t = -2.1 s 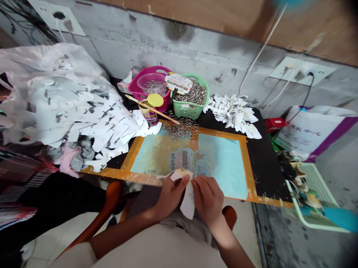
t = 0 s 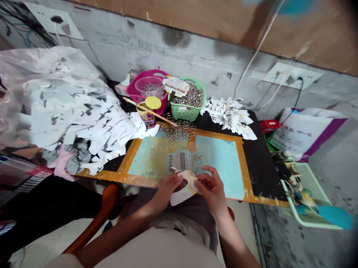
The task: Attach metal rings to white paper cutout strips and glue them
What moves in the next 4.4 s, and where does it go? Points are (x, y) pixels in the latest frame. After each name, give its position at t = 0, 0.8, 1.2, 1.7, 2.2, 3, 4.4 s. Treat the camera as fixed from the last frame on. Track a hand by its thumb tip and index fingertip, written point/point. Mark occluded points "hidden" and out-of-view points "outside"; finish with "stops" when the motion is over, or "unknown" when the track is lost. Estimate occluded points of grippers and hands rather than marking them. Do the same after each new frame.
left hand: (184, 176)/(185, 187) (189, 179)/(185, 176) (186, 179)/(182, 176) (183, 188)/(182, 178) (189, 180)/(195, 171) (190, 182)/(194, 185) (191, 181)/(196, 182)
right hand: (196, 182)/(201, 169) (196, 179)/(194, 176) (195, 180)/(193, 177) (193, 179)/(192, 182) (195, 180)/(191, 179) (198, 185)/(194, 186) (200, 190)/(196, 178)

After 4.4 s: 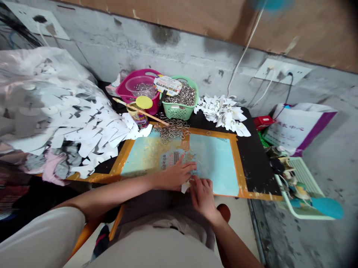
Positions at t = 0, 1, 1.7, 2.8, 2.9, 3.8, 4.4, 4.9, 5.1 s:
white paper cutout with metal rings: (186, 185) (183, 186) (185, 188) (184, 188) (185, 188) (189, 178) (184, 188) (183, 180) (184, 188)
left hand: (185, 180)/(190, 181) (181, 180)/(183, 180) (181, 187)/(184, 186) (183, 179)/(184, 173) (184, 180)/(185, 175) (172, 159)/(180, 160) (187, 182)/(170, 189) (187, 181)/(173, 190) (187, 181)/(174, 188)
right hand: (194, 189)/(190, 177) (190, 185)/(184, 176) (190, 191)/(185, 184) (191, 184)/(189, 180) (191, 185)/(190, 184) (196, 176)/(194, 180) (200, 179)/(198, 175) (193, 178)/(190, 177) (192, 178)/(189, 180)

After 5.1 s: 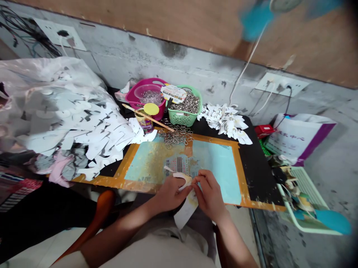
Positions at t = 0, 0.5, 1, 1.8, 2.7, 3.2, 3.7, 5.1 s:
white paper cutout with metal rings: (188, 194) (186, 195) (185, 196) (185, 196) (185, 195) (185, 180) (182, 179) (190, 188)
left hand: (191, 186)/(178, 194) (189, 191)/(177, 197) (189, 185)/(179, 196) (182, 181)/(180, 194) (191, 196)/(178, 199) (184, 177)/(183, 179) (181, 176)/(176, 175) (186, 184)/(187, 185)
right hand: (197, 184)/(193, 185) (191, 184)/(192, 183) (189, 182)/(200, 166) (194, 190)/(187, 193) (190, 183)/(193, 189) (190, 182)/(193, 172) (188, 177)/(187, 176) (194, 186)/(190, 181)

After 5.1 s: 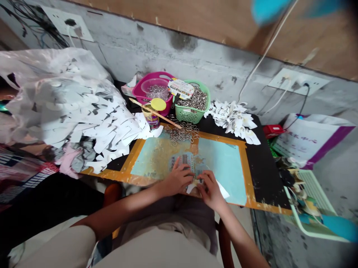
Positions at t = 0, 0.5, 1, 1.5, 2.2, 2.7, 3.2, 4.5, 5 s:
white paper cutout with metal rings: (195, 185) (197, 185) (199, 185) (202, 186) (205, 184) (205, 183) (204, 183) (205, 182) (204, 180)
right hand: (200, 184)/(196, 179) (200, 185)/(194, 182) (201, 188)/(195, 176) (199, 186)/(198, 173) (195, 192)/(192, 186) (194, 191)/(194, 182) (194, 192)/(191, 184) stops

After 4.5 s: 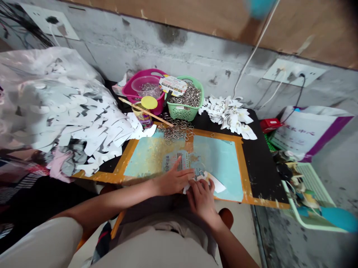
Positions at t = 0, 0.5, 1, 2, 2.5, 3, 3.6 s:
left hand: (186, 183)/(190, 183) (183, 184)/(190, 180) (181, 184)/(184, 186) (186, 182)/(189, 180) (182, 180)/(184, 183) (186, 182)/(183, 184) (181, 190)/(184, 188)

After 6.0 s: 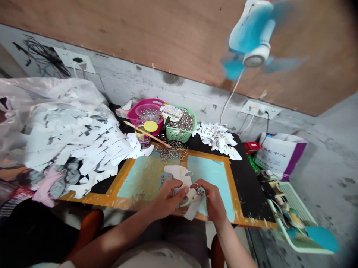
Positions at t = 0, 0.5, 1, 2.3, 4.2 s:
white paper cutout with metal rings: (188, 188) (184, 188) (185, 190) (173, 171) (171, 176)
right hand: (206, 189)/(194, 194) (193, 184)/(199, 198) (193, 183)/(197, 195) (183, 167)/(181, 168) (185, 182)/(186, 186)

